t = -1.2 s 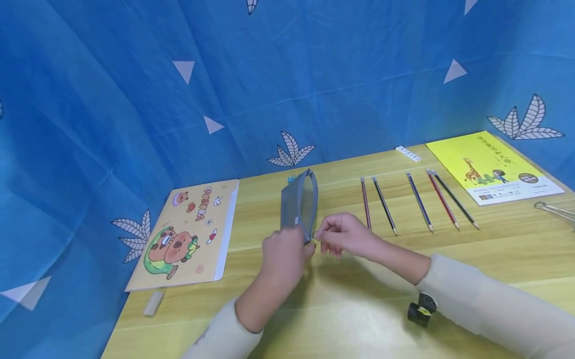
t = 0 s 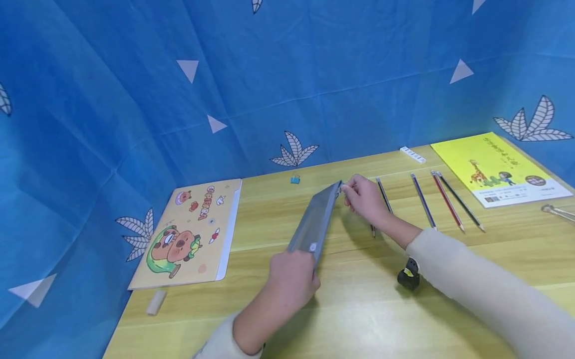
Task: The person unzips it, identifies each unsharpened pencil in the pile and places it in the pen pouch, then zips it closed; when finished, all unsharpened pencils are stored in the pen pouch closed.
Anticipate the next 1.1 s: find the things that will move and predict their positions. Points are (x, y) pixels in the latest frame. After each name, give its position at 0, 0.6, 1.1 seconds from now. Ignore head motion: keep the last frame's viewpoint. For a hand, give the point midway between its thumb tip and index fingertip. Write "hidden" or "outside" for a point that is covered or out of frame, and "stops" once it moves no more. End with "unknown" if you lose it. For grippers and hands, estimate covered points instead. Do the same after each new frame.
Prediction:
left hand: (310, 276) (287, 268) (264, 242)
right hand: (346, 189) (364, 180) (367, 206)

